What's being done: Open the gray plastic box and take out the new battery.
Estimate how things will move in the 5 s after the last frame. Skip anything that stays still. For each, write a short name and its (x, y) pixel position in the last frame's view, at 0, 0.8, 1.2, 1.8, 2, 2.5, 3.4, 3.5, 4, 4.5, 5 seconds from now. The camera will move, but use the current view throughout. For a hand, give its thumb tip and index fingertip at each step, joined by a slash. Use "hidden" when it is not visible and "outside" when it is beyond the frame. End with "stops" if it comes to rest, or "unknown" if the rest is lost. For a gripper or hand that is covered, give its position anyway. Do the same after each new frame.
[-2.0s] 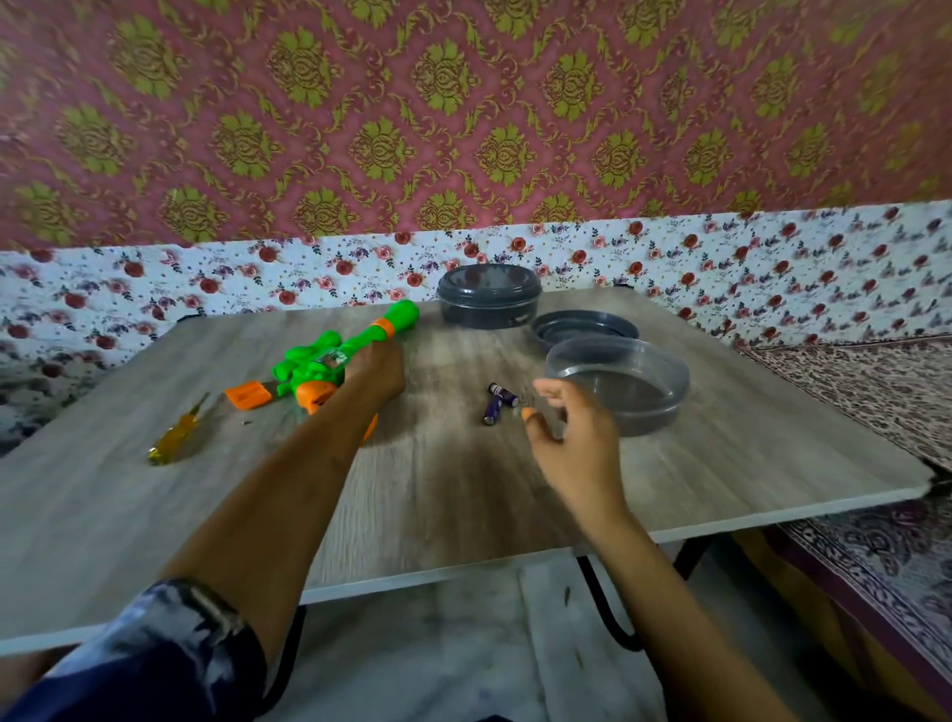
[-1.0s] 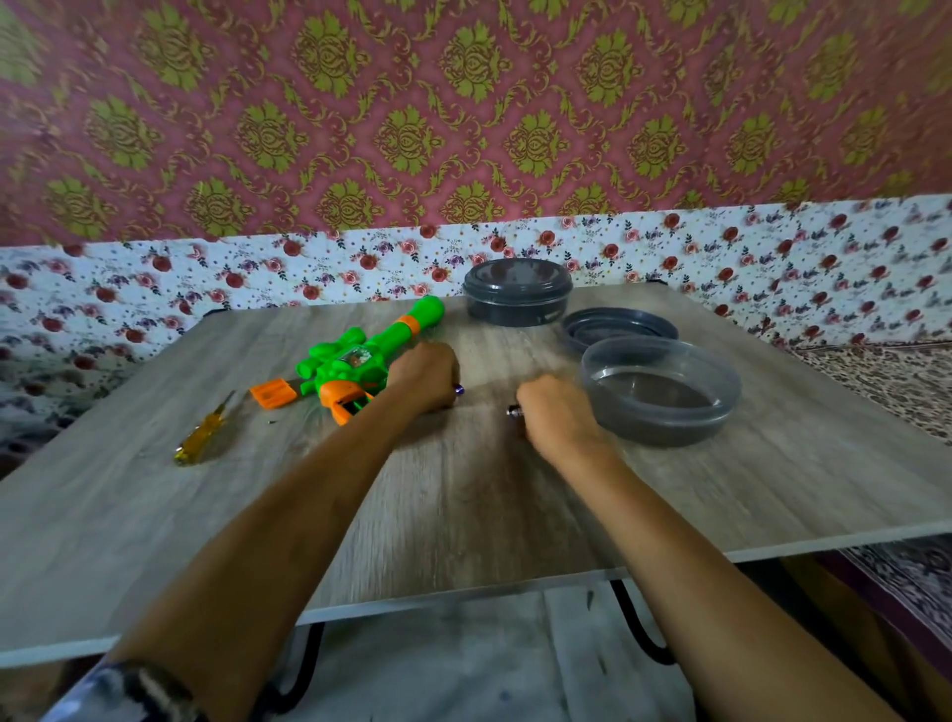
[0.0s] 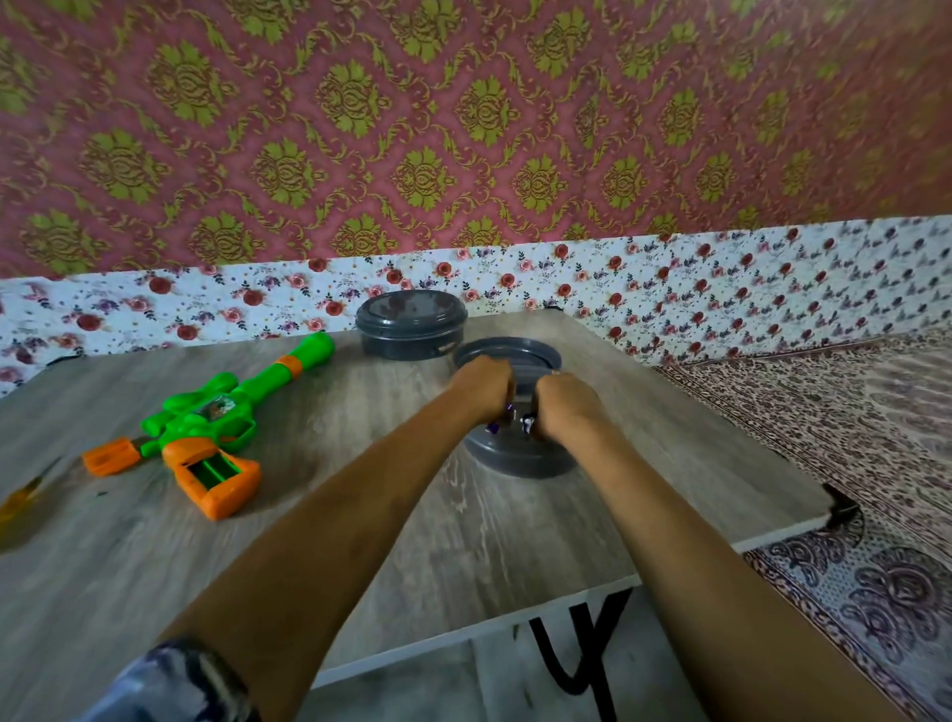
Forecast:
small translucent gray box: (521, 444) (527, 424) (527, 422) (527, 447) (521, 452) (525, 455) (520, 461) (520, 462) (521, 462) (520, 434) (529, 343)
small gray round lid: (509, 354) (512, 355) (535, 321) (482, 385) (510, 391) (526, 403) (520, 410) (521, 410) (521, 410) (522, 389) (530, 315)
pair of purple batteries: (527, 423) (549, 406) (549, 406) hidden hidden hidden hidden hidden hidden hidden hidden
left hand: (504, 413)/(505, 405) (467, 383)/(476, 378) (496, 320)/(499, 308) (421, 367)/(431, 371) (455, 380)/(454, 391) (475, 398)/(467, 403) (463, 400)/(462, 409) (463, 400)/(463, 409) (459, 392)/(441, 388) (485, 420)/(490, 396) (496, 336)/(509, 320)
right hand: (541, 409)/(541, 406) (580, 400)/(592, 380) (585, 399)/(594, 380) (589, 399)/(590, 399) (592, 394)/(579, 400) (593, 398)/(578, 419) (578, 396)/(573, 407) (578, 399)/(574, 405) (578, 386)/(574, 407) (535, 435)/(547, 388) (547, 343)/(553, 315)

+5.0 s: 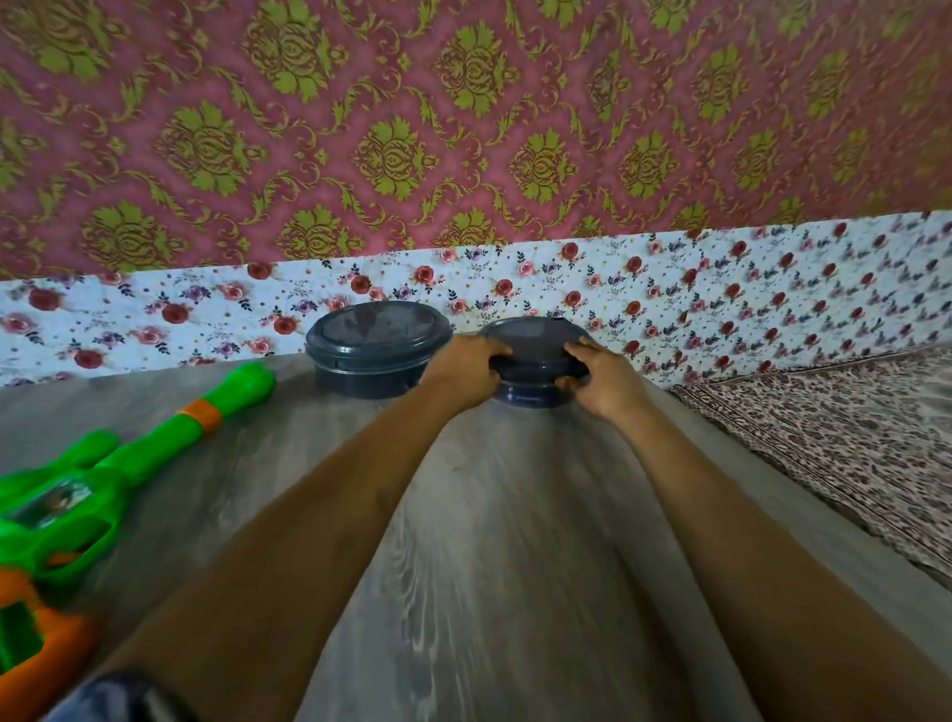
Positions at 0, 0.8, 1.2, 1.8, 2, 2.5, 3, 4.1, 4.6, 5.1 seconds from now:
small translucent gray box: (534, 380) (525, 340) stops
small gray round lid: (535, 339) (528, 312) stops
large translucent gray box: (376, 371) (385, 366) (386, 409) outside outside (566, 682) (562, 582) (545, 541) (539, 533) (534, 533)
large gray round lid: (378, 332) (383, 327) (379, 359) outside outside (573, 645) (570, 567) (435, 377) (482, 398) (469, 399)
white and black battery: hidden hidden hidden hidden hidden hidden hidden (477, 471) (477, 471) (499, 467)
left hand: (489, 370)/(507, 346) (409, 334)/(415, 317) (386, 397)/(416, 364) (440, 653)/(566, 590) (464, 645)/(529, 574) (580, 645)/(569, 501) (610, 600)/(550, 518) (377, 359)/(400, 374) (412, 420)/(412, 427) (505, 468)/(494, 454)
right hand: (558, 377)/(565, 337) (514, 383)/(529, 323) (482, 446)/(503, 375) outside/(672, 533) outside/(676, 542) (541, 655)/(675, 501) (547, 618)/(670, 482) (564, 596)/(663, 468) (573, 587)/(656, 470) (564, 544)/(556, 530)

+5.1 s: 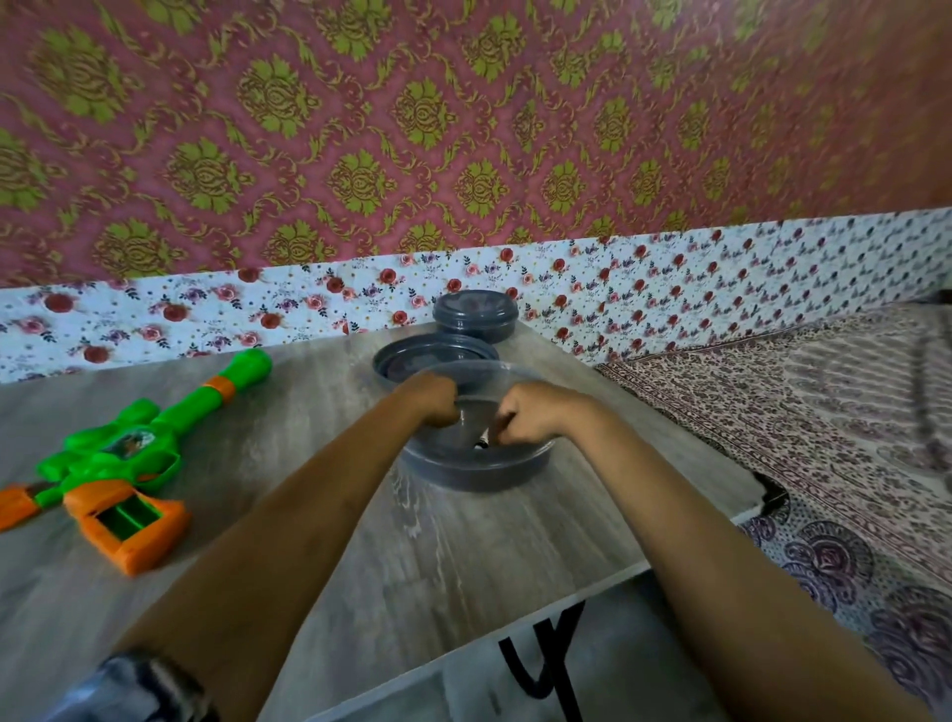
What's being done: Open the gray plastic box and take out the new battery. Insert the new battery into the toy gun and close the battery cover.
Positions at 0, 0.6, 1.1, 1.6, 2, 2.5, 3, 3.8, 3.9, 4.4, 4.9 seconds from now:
white and black battery: (454, 405) (471, 403) (452, 409) (457, 393) (451, 405) (451, 401) (450, 396) (427, 358) (421, 348) (252, 417) (173, 466)
white and black batteries: (483, 439) (485, 439) (488, 440) (512, 428) (514, 426) (517, 425) (502, 385) (498, 390) (486, 381) (314, 458) (215, 480)
left hand: (458, 409)/(451, 403) (474, 418)/(478, 402) (442, 418)/(443, 413) (456, 410)/(462, 393) (448, 414)/(457, 400) (449, 410)/(455, 391) (450, 407)/(452, 388) (433, 377)/(437, 360) (425, 367)/(425, 335) (251, 435)/(237, 427) (77, 476)/(75, 490)
right hand: (495, 440)/(492, 437) (499, 450)/(498, 446) (497, 436)/(492, 427) (519, 428)/(507, 420) (531, 429)/(518, 429) (521, 424)/(512, 411) (496, 401)/(492, 390) (480, 372)/(470, 383) (470, 359)/(456, 364) (290, 415)/(283, 429) (178, 443)/(183, 449)

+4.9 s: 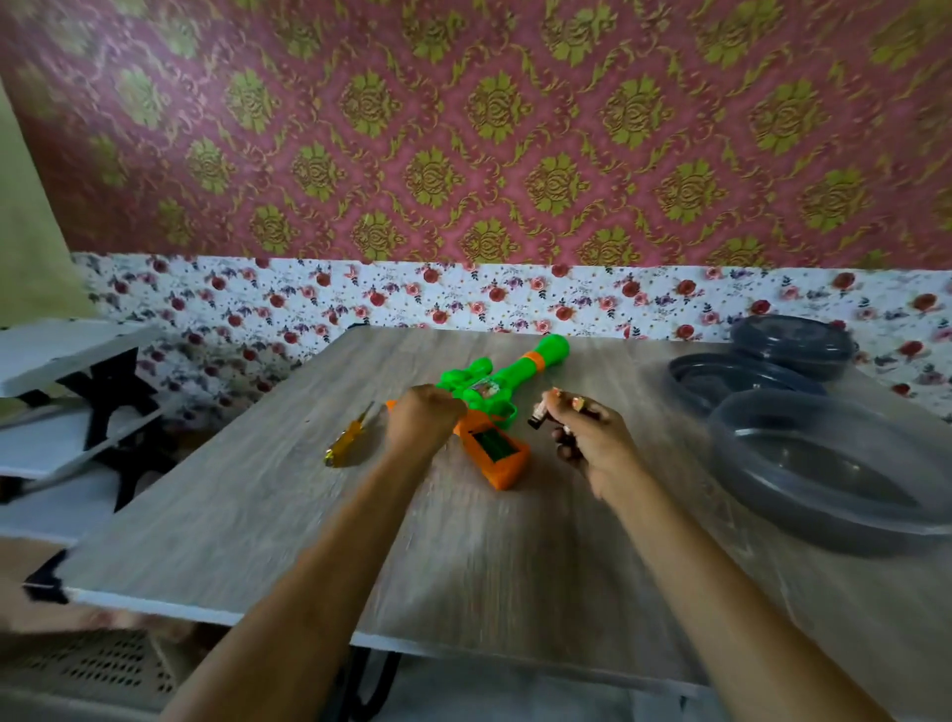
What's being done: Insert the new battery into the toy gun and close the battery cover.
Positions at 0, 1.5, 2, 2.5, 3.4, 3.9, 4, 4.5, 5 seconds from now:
green and orange toy gun: (485, 393) (527, 364) (524, 366) (517, 367) (516, 366) (508, 367) (509, 367) (512, 371) (522, 366)
white and black battery: (538, 414) (525, 414) (514, 434) (508, 432) (510, 435) (504, 437) (503, 437) (503, 436) (513, 435)
white and black batteries: (567, 436) (563, 419) (542, 431) (531, 443) (533, 437) (529, 445) (528, 444) (526, 433) (547, 417)
left hand: (472, 402)/(464, 411) (510, 375)/(512, 375) (504, 376)/(506, 378) (499, 379)/(505, 381) (497, 379)/(502, 377) (492, 379)/(495, 381) (493, 381)/(495, 377) (495, 383)/(499, 384) (506, 378)/(508, 376)
right hand: (540, 397)/(544, 403) (523, 406)/(527, 390) (516, 425)/(512, 404) (512, 436)/(508, 409) (514, 425)/(511, 416) (515, 440)/(509, 429) (515, 436)/(510, 430) (506, 424)/(510, 421) (510, 413)/(519, 415)

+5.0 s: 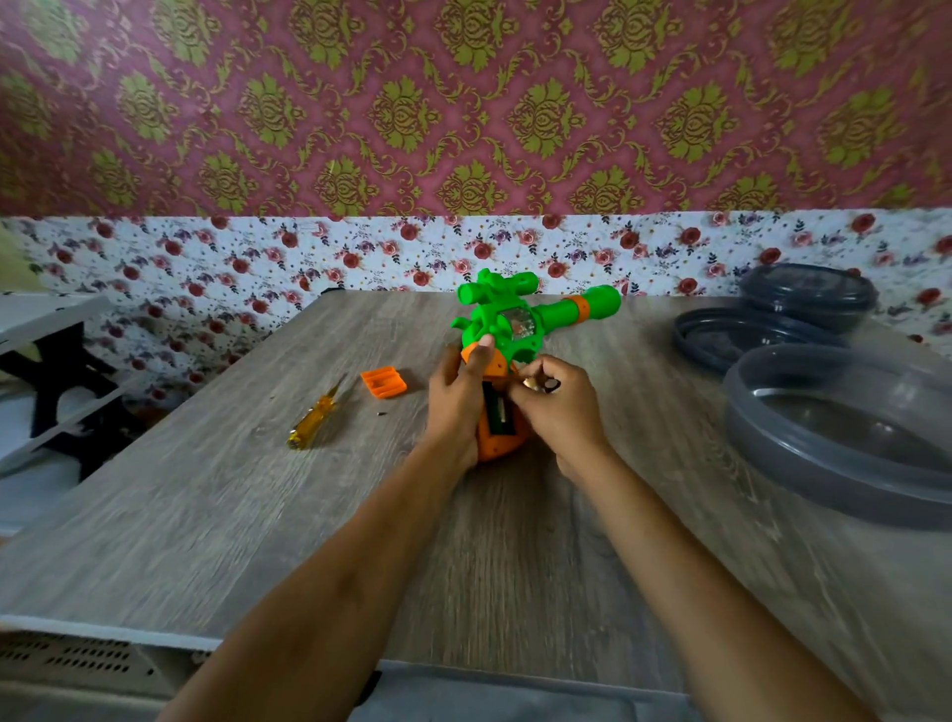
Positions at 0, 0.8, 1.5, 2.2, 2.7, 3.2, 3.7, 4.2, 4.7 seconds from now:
green and orange toy gun: (512, 327) (517, 302) (520, 315) (532, 304) (514, 309) (511, 309) (513, 311) (475, 307) (480, 301)
white and black battery: (503, 406) (507, 396) (506, 408) (512, 402) (504, 402) (506, 403) (507, 405) (506, 383) (494, 395)
white and black batteries: (541, 384) (543, 414) (546, 426) (555, 421) (541, 388) (526, 392) (538, 387) (557, 378) (540, 397)
left hand: (493, 341)/(496, 339) (490, 328)/(495, 321) (492, 339)/(495, 334) (502, 330)/(508, 313) (489, 329)/(492, 319) (487, 327)/(492, 320) (489, 330)/(493, 325) (456, 322)/(466, 333) (460, 322)/(464, 326)
right hand: (499, 381)/(509, 384) (504, 360)/(519, 395) (505, 379)/(524, 402) (506, 372)/(518, 398) (507, 375)/(510, 359) (497, 380)/(502, 372) (503, 376)/(517, 370) (509, 387)/(512, 376) (496, 403)/(497, 393)

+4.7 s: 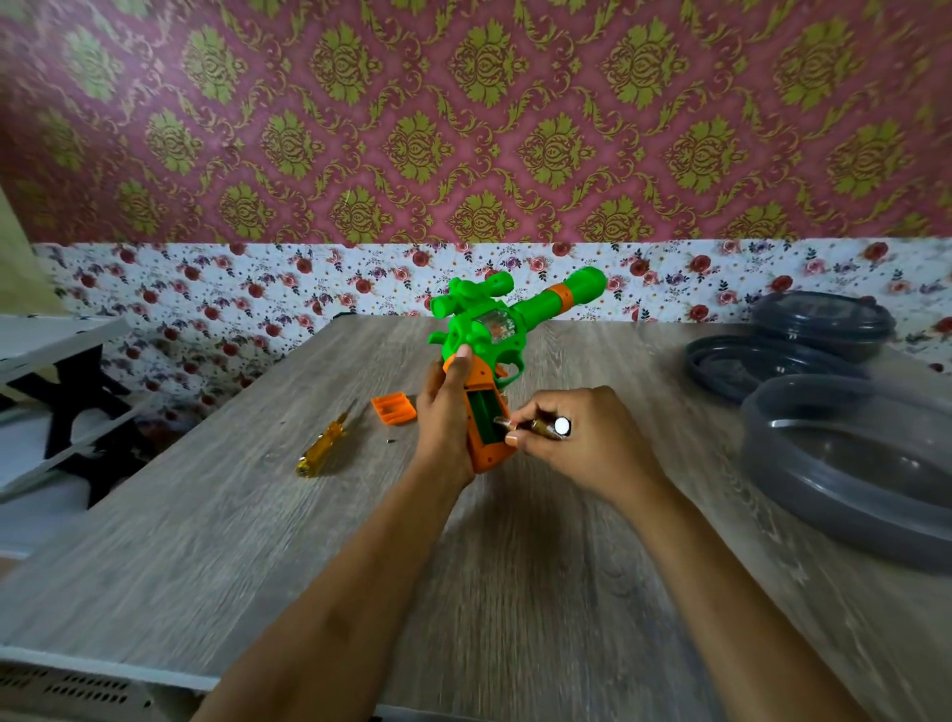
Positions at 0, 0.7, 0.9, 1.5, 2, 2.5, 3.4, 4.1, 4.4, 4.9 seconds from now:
green and orange toy gun: (491, 329) (479, 329) (487, 330) (504, 328) (499, 332) (516, 340) (508, 332) (508, 340) (520, 333) (496, 335)
white and black battery: (506, 424) (531, 390) (545, 377) (509, 408) (505, 419) (510, 424) (507, 418) (505, 422) (509, 420) (498, 418)
white and black batteries: (552, 427) (587, 437) (588, 428) (541, 422) (555, 424) (560, 427) (556, 460) (555, 464) (554, 465) (581, 427)
left hand: (471, 350)/(476, 354) (452, 348)/(470, 360) (457, 351)/(482, 366) (482, 342)/(485, 359) (476, 352)/(479, 354) (491, 360)/(496, 361) (484, 352)/(489, 354) (488, 364)/(484, 358) (494, 356)/(499, 352) (470, 354)/(477, 364)
right hand: (507, 433)/(508, 422) (554, 393)/(534, 401) (549, 386)/(542, 390) (504, 408)/(508, 402) (504, 430)/(508, 416) (512, 439)/(515, 440) (512, 436)/(509, 439) (515, 443)/(510, 444) (509, 435)/(506, 434) (575, 411)/(550, 418)

